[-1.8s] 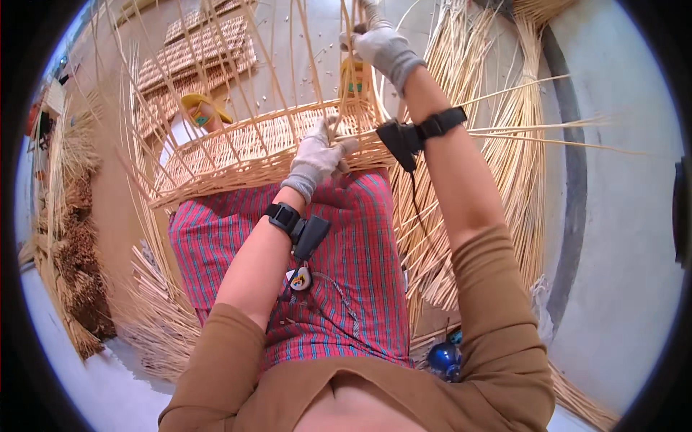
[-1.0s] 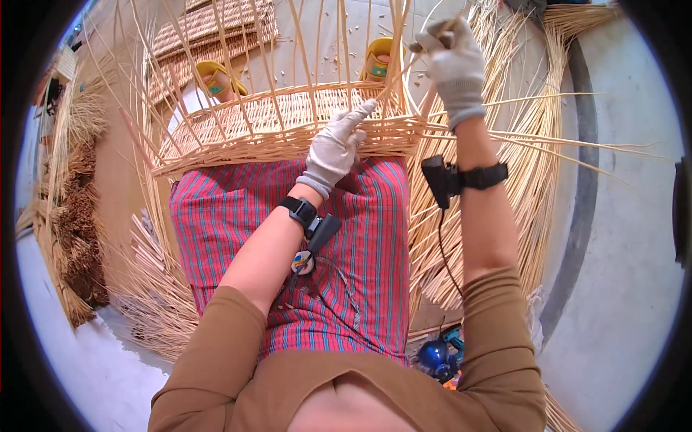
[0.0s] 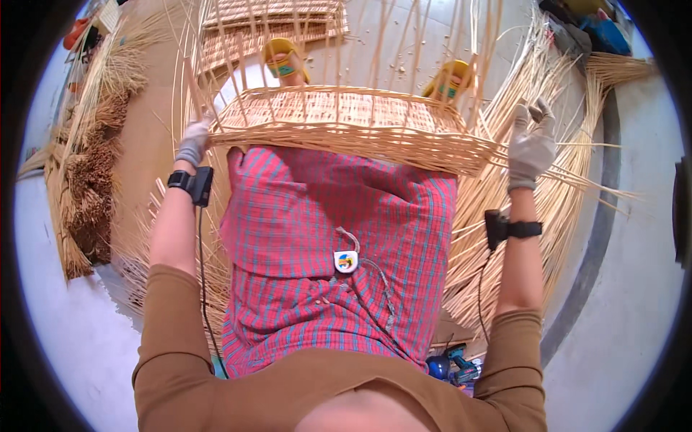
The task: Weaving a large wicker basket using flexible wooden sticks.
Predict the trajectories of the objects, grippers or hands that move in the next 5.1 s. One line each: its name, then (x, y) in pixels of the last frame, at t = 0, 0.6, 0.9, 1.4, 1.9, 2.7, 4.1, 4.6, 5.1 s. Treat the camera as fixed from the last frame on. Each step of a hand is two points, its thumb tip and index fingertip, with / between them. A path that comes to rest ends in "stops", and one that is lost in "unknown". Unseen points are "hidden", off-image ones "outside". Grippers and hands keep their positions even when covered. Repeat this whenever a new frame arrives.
woven wicker basket: (348, 124) (354, 123) (333, 110) (355, 117) (363, 110) (410, 133) stops
left hand: (212, 110)/(213, 116) (235, 127)/(231, 120) (239, 130)/(221, 103) (248, 141)/(255, 126) (228, 124)/(228, 102) (374, 275)/(373, 271) (384, 274)/(379, 270) stops
right hand: (515, 109)/(525, 108) (500, 128)/(511, 135) (394, 133)/(397, 107) (294, 129)/(292, 121) (469, 282)/(476, 277) (415, 230)/(442, 218) (479, 305)/(484, 302) (484, 301)/(487, 299) (475, 272)/(480, 274)

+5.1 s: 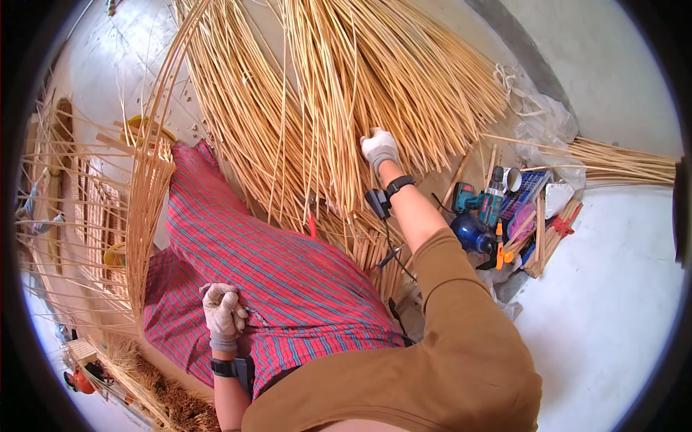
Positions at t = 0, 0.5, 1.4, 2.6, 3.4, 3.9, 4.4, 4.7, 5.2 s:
thin wicker stick: hidden (370, 92) (347, 119) (268, 162) (278, 147) (279, 148) (284, 146) stops
thin wicker stick: hidden hidden (344, 119) (250, 162) (259, 145) (260, 145) (264, 144) stops
left hand: (231, 292)/(232, 290) (233, 291)/(234, 290) (228, 290)/(231, 288) (239, 263)/(256, 266) (238, 257)/(258, 265) (246, 263)/(258, 269) (251, 262)/(262, 269) (253, 262)/(263, 269) (257, 263)/(266, 270)
right hand: (366, 136)/(377, 129) (372, 138)/(385, 128) (351, 171)/(357, 169) (437, 142)/(434, 128) (334, 186)/(331, 180) (378, 139)/(390, 121) (431, 145)/(442, 138) (411, 137)/(421, 125) (404, 133)/(411, 121)

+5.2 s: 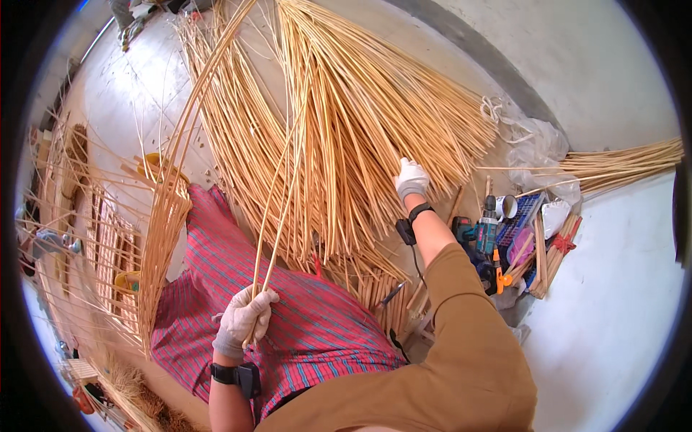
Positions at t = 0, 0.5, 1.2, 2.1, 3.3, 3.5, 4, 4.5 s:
thin wicker stick: (373, 113) (375, 105) (283, 166) (196, 316) (258, 281) (253, 301) (192, 359) (124, 316)
thin wicker stick: (292, 189) (291, 188) (280, 180) (195, 314) (263, 270) (260, 290) (209, 396) (187, 413)
thin wicker stick: (272, 189) (275, 189) (276, 177) (198, 305) (265, 265) (262, 285) (219, 383) (207, 388)
left hand: (265, 292)/(273, 299) (269, 294)/(276, 299) (283, 280)/(300, 285) outside/(238, 430) (241, 409)/(247, 417) (239, 408)/(246, 417) (200, 392)/(199, 389) (147, 357)/(151, 355)
right hand: (400, 175)/(406, 163) (397, 150)/(398, 153) (282, 228)/(281, 231) (189, 103)/(180, 123) (358, 92)/(334, 112) (290, 172)/(243, 204) (198, 367)/(194, 358) (116, 312)/(119, 307)

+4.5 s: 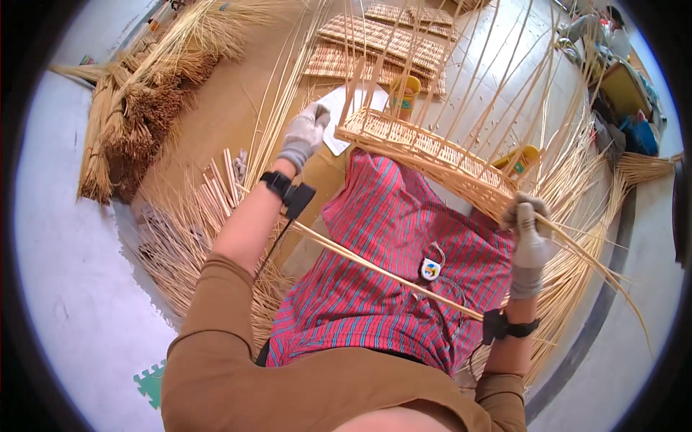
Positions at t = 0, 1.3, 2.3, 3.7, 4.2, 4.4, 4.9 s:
woven wicker basket: (430, 160) (433, 170) (440, 162) (438, 171) (435, 173) (435, 173) (425, 166)
thin wicker stick: (508, 203) (457, 185) (419, 79) (473, 106) (491, 193) (503, 193) (510, 132)
left hand: (330, 114)/(327, 117) (347, 127)/(340, 125) (383, 143)/(375, 143) (429, 151)/(423, 156) (442, 150)/(422, 147) (425, 129)/(415, 127) (459, 167)/(448, 172)
right hand: (525, 206)/(517, 197) (460, 181)/(457, 186) (414, 76)/(415, 64) (469, 116)/(477, 98) (503, 179)/(493, 176) (508, 187)/(508, 186) (518, 127)/(537, 110)

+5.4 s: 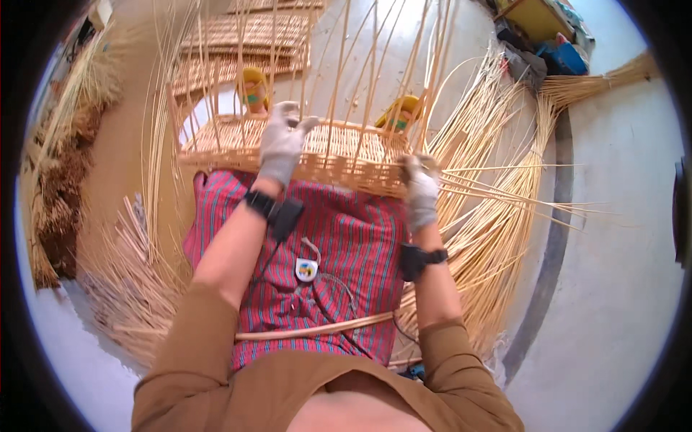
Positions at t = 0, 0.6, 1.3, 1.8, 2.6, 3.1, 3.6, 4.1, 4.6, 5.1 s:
woven wicker basket: (308, 151) (302, 151) (306, 155) (312, 160) (290, 159) (311, 155) (311, 162) (303, 159) stops
thin wicker stick: (416, 167) (437, 171) (437, 174) hidden hidden hidden hidden hidden hidden hidden
thin wicker stick: (324, 332) (324, 332) (324, 332) (324, 332) (324, 332) (324, 332) (324, 332) (344, 315) (297, 192) (248, 367)
left hand: (321, 114)/(300, 107) (366, 156)/(358, 157) (385, 181)/(413, 161) (177, 114)/(185, 112) (175, 132)/(201, 144) (263, 164)/(270, 151) (249, 164)/(255, 155) (234, 291)/(245, 271) (178, 191)/(185, 178) (181, 165)/(192, 165)
right hand: (412, 157)/(415, 155) (452, 158)/(456, 152) (462, 142)/(466, 124) (473, 170)/(485, 160) (247, 138)/(245, 111) (246, 124)/(244, 133) (243, 116)/(237, 121) (325, 313)/(328, 306) (246, 191)/(237, 184) (151, 269)/(146, 251)

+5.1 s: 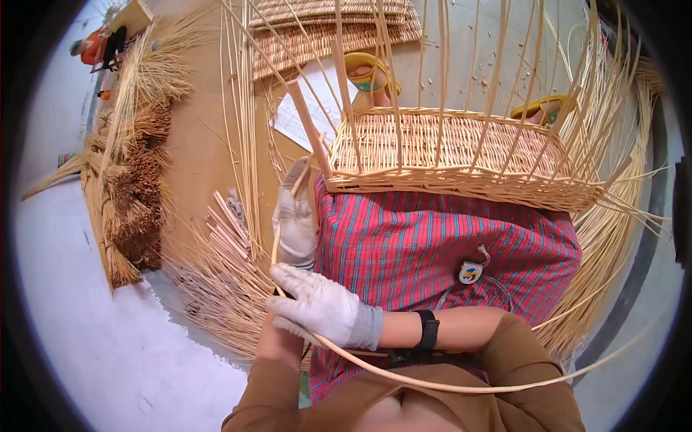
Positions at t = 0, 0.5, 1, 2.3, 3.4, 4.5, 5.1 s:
woven wicker basket: (454, 160) (452, 156) (440, 161) (458, 151) (452, 149) (454, 153) (448, 148)
thin wicker stick: (362, 365) (399, 330) (473, 208) (520, 163) (533, 160) (538, 151) (551, 144)
left hand: (297, 167)/(307, 162) (304, 133)/(339, 150) (293, 136)/(325, 163) (364, 154)/(347, 151) (405, 163)/(395, 163) (453, 152)/(442, 146) (475, 156)/(460, 148)
right hand: (285, 316)/(275, 296) (319, 307)/(315, 294) (412, 213)/(431, 227) (475, 175)/(474, 170) (506, 171)/(517, 169) (514, 169)/(525, 164) (555, 171)/(540, 170)

